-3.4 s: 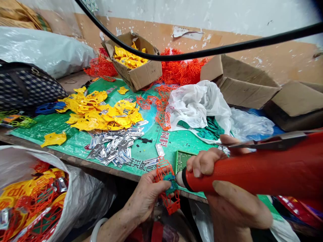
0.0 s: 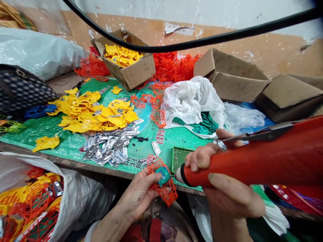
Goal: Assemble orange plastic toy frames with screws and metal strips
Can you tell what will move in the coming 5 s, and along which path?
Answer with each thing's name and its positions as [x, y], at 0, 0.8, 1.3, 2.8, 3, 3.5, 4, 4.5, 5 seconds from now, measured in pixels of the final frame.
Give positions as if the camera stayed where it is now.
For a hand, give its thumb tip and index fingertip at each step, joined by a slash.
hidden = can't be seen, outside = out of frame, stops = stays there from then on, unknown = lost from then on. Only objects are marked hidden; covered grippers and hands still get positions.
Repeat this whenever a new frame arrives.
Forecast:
red electric screwdriver: [255, 160] [262, 160] [267, 162] [242, 148] [241, 145] [244, 169] [245, 163] [245, 176] [250, 176]
right hand: [213, 172]/[225, 135] [206, 173]/[218, 139] [198, 174]/[212, 142] [191, 156]/[197, 153] [194, 154]/[201, 145] [211, 184]/[220, 136] [198, 180]/[208, 140] [185, 188]/[198, 148] [186, 184]/[204, 147]

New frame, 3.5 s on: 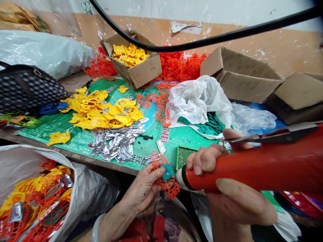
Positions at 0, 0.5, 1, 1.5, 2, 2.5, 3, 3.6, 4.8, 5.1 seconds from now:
red electric screwdriver: [257, 166] [258, 160] [259, 174] [266, 174] [265, 124] [249, 109] [255, 110] [237, 109] [247, 96] [245, 92]
orange plastic toy frame with teal insert: [166, 175] [167, 175] [167, 176] [169, 177] [167, 172] [165, 167] [164, 162] [165, 163] [154, 160] [148, 154]
left hand: [168, 168]/[170, 163] [169, 167]/[171, 163] [172, 169]/[173, 166] [170, 166]/[172, 165] [162, 160]/[168, 159] [162, 153]/[166, 154] [163, 150]/[166, 150] [165, 151]/[168, 150] [156, 150]/[161, 153] [147, 145]/[152, 145]
right hand: [222, 180]/[231, 133] [208, 176]/[218, 137] [195, 183]/[207, 145] [195, 180]/[214, 145] [206, 139]/[221, 117] [204, 125]/[216, 117] [205, 125]/[216, 104] [191, 130]/[203, 103] [207, 110]/[217, 108] [206, 112]/[230, 102]

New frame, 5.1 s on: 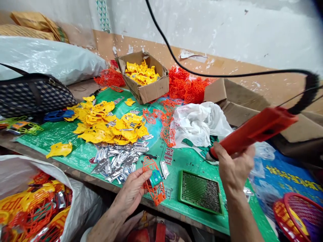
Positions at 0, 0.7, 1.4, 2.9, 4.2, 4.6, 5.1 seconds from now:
red electric screwdriver: [252, 132] [257, 111] stops
orange plastic toy frame with teal insert: [154, 180] [149, 176] [151, 174] [160, 169] [172, 167] [175, 171] [172, 171]
left hand: [154, 170]/[157, 168] [148, 168]/[150, 164] [152, 168]/[154, 162] [161, 180]/[166, 157] [171, 185]/[180, 180] [173, 191]/[181, 183] [169, 191]/[179, 185]
right hand: [214, 144]/[236, 137] [164, 168]/[164, 168] [159, 169]/[157, 177] [169, 173]/[160, 162] [180, 184]/[177, 184] [184, 188]/[181, 188] [180, 186]/[175, 183]

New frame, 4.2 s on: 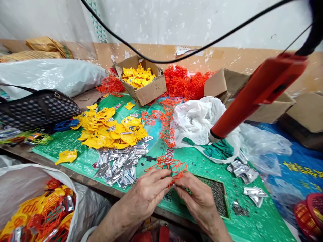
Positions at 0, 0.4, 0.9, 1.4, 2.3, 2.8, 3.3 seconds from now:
orange plastic toy frame with teal insert: [168, 169] [170, 173] [168, 173] [171, 171] [171, 175] [172, 175] [173, 178]
small silver metal strip: hidden hidden hidden [165, 185] hidden hidden [174, 195]
left hand: [167, 188]/[175, 183] [168, 194]/[177, 186] [165, 194]/[175, 188] [158, 186]/[163, 181] [163, 189]/[170, 189] [165, 189]/[170, 190] [164, 196]/[172, 194]
right hand: [176, 187]/[172, 187] [180, 191]/[176, 191] [176, 189]/[171, 186] [180, 187]/[175, 182] [179, 190]/[177, 184] [178, 189]/[177, 187] [180, 195]/[179, 191]

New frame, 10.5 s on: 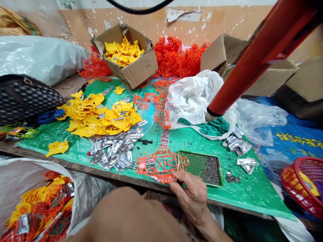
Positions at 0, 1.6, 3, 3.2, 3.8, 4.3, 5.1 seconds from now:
right hand: [173, 178]/[169, 178] [179, 183]/[176, 178] [175, 174]/[174, 171] [176, 177]/[175, 172] [173, 178]/[171, 174] stops

